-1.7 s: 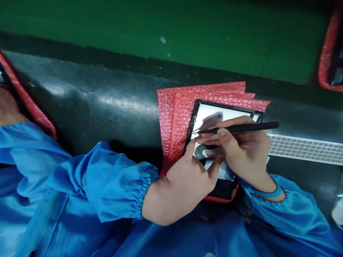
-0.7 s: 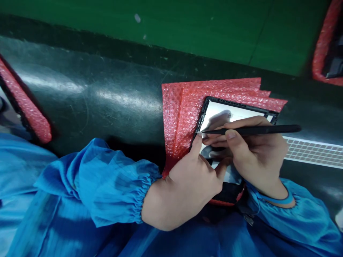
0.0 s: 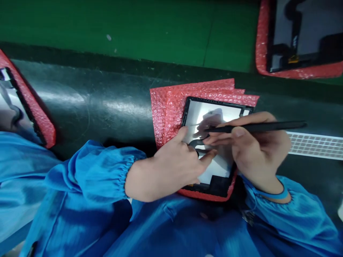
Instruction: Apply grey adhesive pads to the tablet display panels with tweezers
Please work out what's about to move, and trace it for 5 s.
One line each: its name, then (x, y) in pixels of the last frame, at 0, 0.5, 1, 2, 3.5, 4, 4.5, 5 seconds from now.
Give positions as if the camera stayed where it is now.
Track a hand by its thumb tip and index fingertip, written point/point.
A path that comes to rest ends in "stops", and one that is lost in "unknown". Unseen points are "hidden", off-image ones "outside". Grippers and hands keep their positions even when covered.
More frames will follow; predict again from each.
black tweezers: (255, 127) (327, 146) (328, 151) (341, 156) (301, 139) (287, 145) (277, 143) (276, 143)
tablet display panel on red bubble wrap: (213, 146) (218, 155) (184, 25) (236, 2) (132, 25) (132, 25) hidden hidden
left hand: (200, 170)/(207, 151) (178, 138)/(172, 146) outside outside (238, 186)/(241, 153) (239, 193)/(236, 169) (227, 176)/(229, 152) (229, 176)/(229, 149)
right hand: (233, 123)/(234, 123) (299, 136)/(305, 136) (311, 141)/(304, 140) (321, 144)/(315, 142) (277, 134)/(278, 133) (273, 142)/(269, 141) (261, 142)/(256, 139) (259, 142)/(255, 140)

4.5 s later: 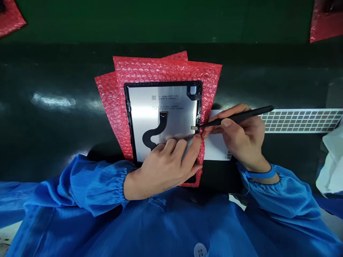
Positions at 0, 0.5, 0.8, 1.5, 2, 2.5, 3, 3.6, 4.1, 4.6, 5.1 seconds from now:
black tweezers: (237, 118) (237, 117) (237, 117) (295, 134) (263, 164) (261, 162) (269, 161) (204, 107) (153, 101) stops
left hand: (198, 161)/(197, 135) (200, 161)/(196, 133) (201, 161)/(196, 130) (200, 157)/(193, 126) (207, 183)/(218, 160) (204, 183)/(219, 158) (208, 181)/(220, 158) (169, 158)/(178, 132) (164, 156)/(174, 134) (167, 157)/(172, 136) (163, 153)/(166, 140)
right hand: (221, 119)/(219, 117) (220, 119)/(218, 118) (219, 119)/(218, 117) (266, 132)/(270, 128) (239, 161)/(244, 157) (238, 161)/(242, 156) (250, 159)/(253, 158) (176, 112)/(176, 110) (141, 108)/(144, 105) (142, 108)/(139, 103) (140, 106)/(143, 104)

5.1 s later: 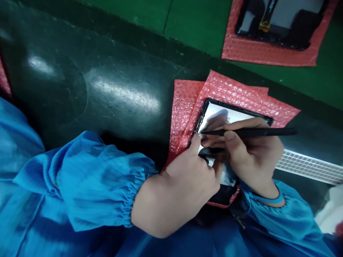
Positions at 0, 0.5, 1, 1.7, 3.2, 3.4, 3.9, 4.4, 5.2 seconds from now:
black tweezers: (248, 132) outside (337, 182) outside (294, 162) (296, 161) (303, 163) (304, 164) (306, 165)
tablet display panel on red bubble wrap: (228, 150) (228, 150) (234, 155) outside outside stops
tablet display panel on red bubble wrap: hidden hidden hidden (223, 165) hidden (211, 146) (225, 152) (234, 148) (234, 148)
left hand: (206, 172)/(208, 159) (192, 149)/(175, 146) (232, 139)/(219, 122) outside unknown
right hand: (223, 130)/(225, 129) (314, 158)/(328, 158) (318, 172)/(322, 171) outside (270, 156)/(275, 154) (269, 155)/(275, 153) (282, 156)/(278, 153) (286, 158)/(279, 155) (280, 160)/(279, 157)

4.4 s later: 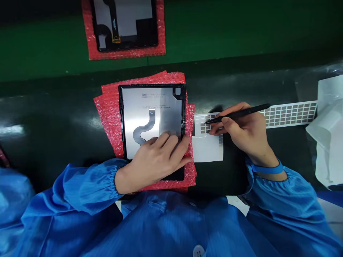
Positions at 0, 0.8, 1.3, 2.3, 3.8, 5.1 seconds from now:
black tweezers: (237, 114) (239, 115) (241, 113) (215, 112) (262, 138) (263, 132)
left hand: (191, 155)/(186, 135) (190, 151)/(187, 136) (190, 150)/(186, 136) (185, 150)/(183, 130) (209, 178)/(217, 148) (216, 189)/(218, 148)
right hand: (219, 116)/(220, 116) (218, 120)/(219, 118) (224, 115)/(225, 117) (200, 113)/(201, 113) (237, 139)/(237, 134) (241, 131)/(241, 132)

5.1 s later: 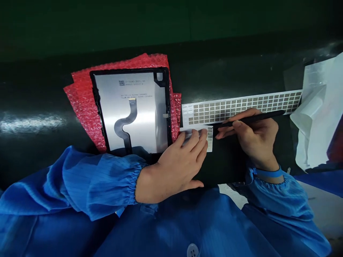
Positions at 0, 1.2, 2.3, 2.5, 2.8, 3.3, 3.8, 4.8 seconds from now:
black tweezers: (249, 119) (119, 96) (115, 99) (115, 99) (118, 99) (123, 99) (189, 95) (226, 111)
tablet display panel on red bubble wrap: (133, 114) (133, 114) (133, 114) (133, 114) (133, 114) (133, 114) (133, 114) outside
left hand: (204, 179)/(206, 138) (151, 158)/(161, 138) (142, 149)/(155, 137) (143, 151)/(155, 138) (145, 153)/(153, 138) (147, 150)/(154, 137) (109, 128)/(99, 135) (192, 129)/(195, 98)
right hand: (228, 120)/(228, 121) (109, 102)/(109, 100) (111, 106)/(104, 100) (110, 106)/(103, 100) (113, 105)/(106, 101) (114, 105)/(111, 100) (176, 92)/(175, 89) (204, 116)/(205, 112)

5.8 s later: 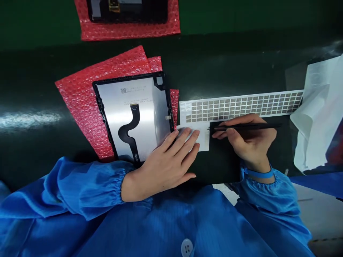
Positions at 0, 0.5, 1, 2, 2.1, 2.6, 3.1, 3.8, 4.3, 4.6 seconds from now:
black tweezers: (247, 126) (244, 126) (249, 124) (140, 100) (138, 105) (134, 105) (137, 105) (136, 102) (168, 106) (282, 104)
tablet display panel on red bubble wrap: (137, 121) (137, 121) (137, 121) (141, 133) (138, 132) (132, 127) (132, 127) (134, 137) (137, 142) outside
left hand: (195, 173)/(197, 144) (194, 171)/(196, 142) (195, 172)/(197, 142) (128, 134)/(107, 102) (128, 138)/(107, 109) (126, 140)/(118, 130) (126, 141)/(120, 130) (110, 134)/(98, 139) (115, 115)/(94, 104) (165, 84)/(138, 77)
right hand: (223, 129)/(225, 123) (222, 127)/(224, 122) (227, 124)/(228, 123) (125, 109)/(126, 108) (126, 111)/(126, 110) (122, 113)/(124, 109) (125, 113)/(125, 109) (114, 105)/(130, 105) (152, 90)/(169, 98) (262, 97)/(256, 97)

